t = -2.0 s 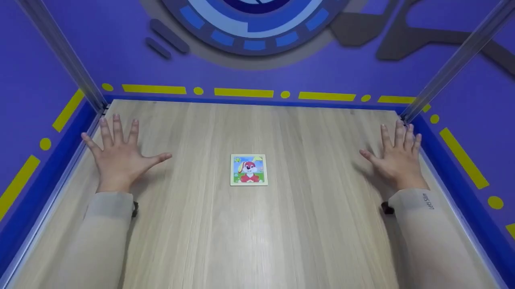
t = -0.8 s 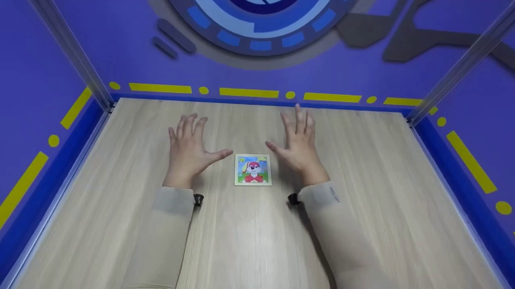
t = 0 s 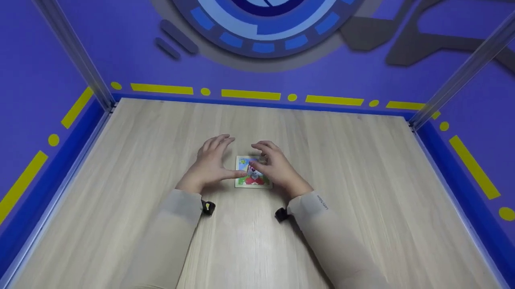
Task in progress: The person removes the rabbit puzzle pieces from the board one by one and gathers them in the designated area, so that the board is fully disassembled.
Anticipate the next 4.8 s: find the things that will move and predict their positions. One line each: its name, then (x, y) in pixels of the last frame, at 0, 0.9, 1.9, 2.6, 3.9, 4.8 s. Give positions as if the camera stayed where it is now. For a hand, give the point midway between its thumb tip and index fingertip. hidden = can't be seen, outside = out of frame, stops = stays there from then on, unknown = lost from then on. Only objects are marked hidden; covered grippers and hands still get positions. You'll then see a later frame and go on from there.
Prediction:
blue and green corner puzzle piece: (242, 162) (242, 162) (242, 162) (244, 161) (252, 153) (291, 144)
left hand: (243, 159) (244, 175) stops
right hand: (254, 157) (248, 170) (248, 170) (248, 167) (258, 154) (297, 146)

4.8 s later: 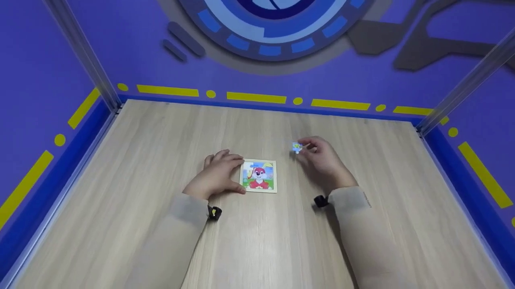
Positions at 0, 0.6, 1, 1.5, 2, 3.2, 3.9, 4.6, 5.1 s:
right hand: (302, 150) (307, 153) (306, 150) (279, 153) (258, 165) stops

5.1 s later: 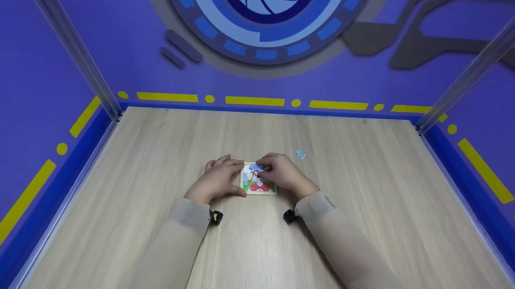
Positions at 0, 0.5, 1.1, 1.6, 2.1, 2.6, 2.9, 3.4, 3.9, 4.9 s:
blue and red edge puzzle piece: (257, 168) (267, 161) (312, 151) (322, 152) stops
right hand: (259, 171) (271, 165) (315, 156) (327, 156) (316, 153) (283, 152) (273, 164) (268, 176) (268, 177) (270, 172)

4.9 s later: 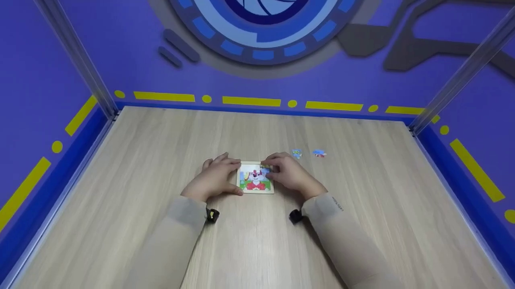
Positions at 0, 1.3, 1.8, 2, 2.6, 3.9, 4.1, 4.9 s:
blue and yellow corner puzzle piece: (266, 169) (279, 155) (312, 149) (325, 148) (336, 154) (340, 155) stops
right hand: (266, 172) (283, 158) (316, 151) (328, 151) (339, 155) (319, 151) (301, 151) (263, 160)

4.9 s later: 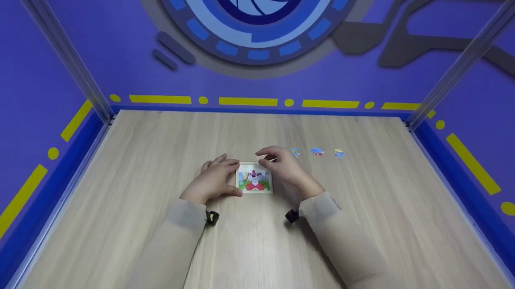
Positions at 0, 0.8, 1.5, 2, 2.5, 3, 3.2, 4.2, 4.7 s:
puzzle piece with yellow rabbit ear: (245, 177) (245, 177) (244, 176) (245, 176) (244, 175) (244, 175) (248, 174) (293, 166) (296, 170)
right hand: (261, 160) (252, 179) (252, 179) (252, 179) (252, 178) (252, 177) (256, 177) (299, 168) (303, 172)

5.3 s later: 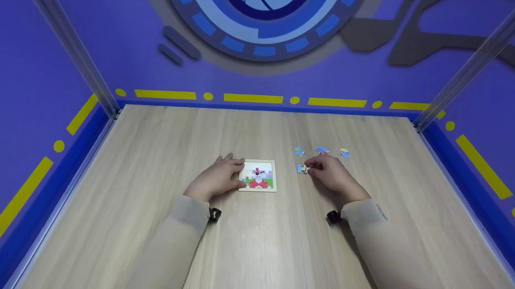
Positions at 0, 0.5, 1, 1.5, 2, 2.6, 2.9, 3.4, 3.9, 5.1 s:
puzzle piece with rabbit face: (258, 173) (258, 173) (258, 173) (258, 173) (258, 173) (258, 174) (258, 173) (258, 172) (258, 173) (288, 167)
right hand: (309, 170) (309, 171) (297, 164) (273, 159) (269, 166) (262, 174) (262, 176) (262, 175) (262, 176) (292, 168)

